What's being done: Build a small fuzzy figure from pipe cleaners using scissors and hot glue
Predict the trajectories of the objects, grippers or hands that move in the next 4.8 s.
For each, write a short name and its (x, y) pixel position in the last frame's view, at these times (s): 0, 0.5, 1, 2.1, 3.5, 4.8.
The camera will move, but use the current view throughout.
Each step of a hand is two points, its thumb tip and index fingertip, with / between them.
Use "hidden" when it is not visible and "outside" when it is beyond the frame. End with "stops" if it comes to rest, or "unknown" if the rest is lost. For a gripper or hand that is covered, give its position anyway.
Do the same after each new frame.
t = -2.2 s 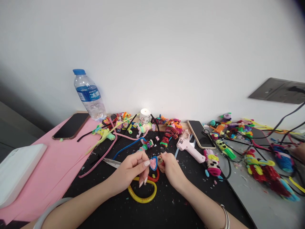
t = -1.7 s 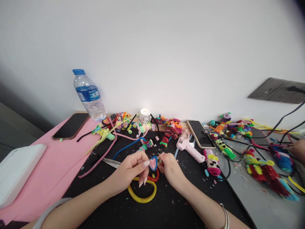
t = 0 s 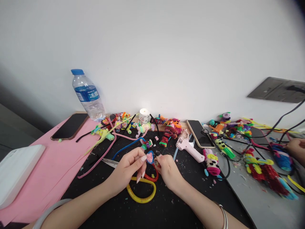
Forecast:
blue and pink pipe-cleaner piece: (150, 158) (151, 160) (152, 166) (150, 159) (153, 153) (151, 148)
red lighter: (157, 163) (157, 163) (160, 161) (162, 160) (171, 152) (173, 148)
left hand: (146, 156)/(146, 164) (148, 158)/(146, 167) (149, 162)/(147, 170) (147, 157)/(146, 165) (150, 158)/(150, 165) (150, 151)/(149, 153)
right hand: (156, 154)/(163, 170) (156, 154)/(163, 169) (157, 152)/(165, 166) (160, 148)/(165, 166) (155, 154)/(155, 153) (165, 147)/(162, 146)

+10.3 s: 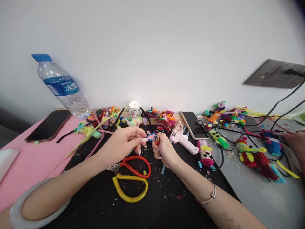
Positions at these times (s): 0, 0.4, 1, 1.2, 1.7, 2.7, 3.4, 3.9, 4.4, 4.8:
left hand: (146, 139)/(146, 141) (146, 140)/(146, 141) (143, 140)/(147, 141) (143, 143)/(148, 141) stops

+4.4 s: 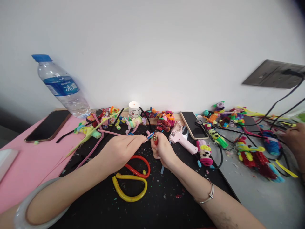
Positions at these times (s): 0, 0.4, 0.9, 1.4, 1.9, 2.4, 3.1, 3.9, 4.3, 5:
blue and pink pipe-cleaner piece: (151, 136) (151, 136) (151, 136) (151, 136) (150, 135) (150, 135) (147, 129) (152, 136) stops
left hand: (142, 145)/(146, 141) (142, 145)/(146, 141) (142, 145)/(146, 141) (142, 145)/(146, 142) (142, 145)/(146, 141) (143, 140)/(146, 140) (143, 132)/(144, 133) (144, 143)/(147, 140) (143, 143)/(148, 140) (141, 144)/(148, 139)
right hand: (155, 132)/(156, 147) (155, 130)/(157, 147) (156, 132)/(156, 146) (155, 133)/(155, 148) (153, 134)/(155, 149) (157, 131)/(157, 147) (162, 129)/(159, 145) (156, 133)/(156, 148) stops

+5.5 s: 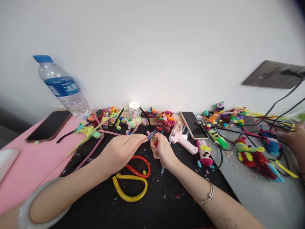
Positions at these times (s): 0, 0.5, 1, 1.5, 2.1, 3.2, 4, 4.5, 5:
blue and pink pipe-cleaner piece: (151, 135) (151, 135) (151, 135) (151, 135) (151, 137) (143, 126) (141, 124) (141, 124) (144, 128)
red lighter: (155, 141) (156, 141) (156, 140) (157, 139) (156, 140) (160, 135) (159, 136) (160, 138) (162, 137)
left hand: (142, 144)/(147, 139) (141, 144)/(147, 140) (142, 144)/(146, 139) (143, 145)/(146, 141) (142, 146)/(147, 141) (141, 130)/(140, 131) (139, 125)/(139, 124) (139, 128)/(140, 128) (140, 128)/(141, 129)
right hand: (155, 133)/(156, 148) (154, 131)/(156, 148) (155, 133)/(156, 147) (157, 129)/(157, 147) (156, 132)/(156, 147) (155, 133)/(155, 138) (148, 139)/(152, 141) (149, 138)/(151, 147) (153, 135)/(155, 144)

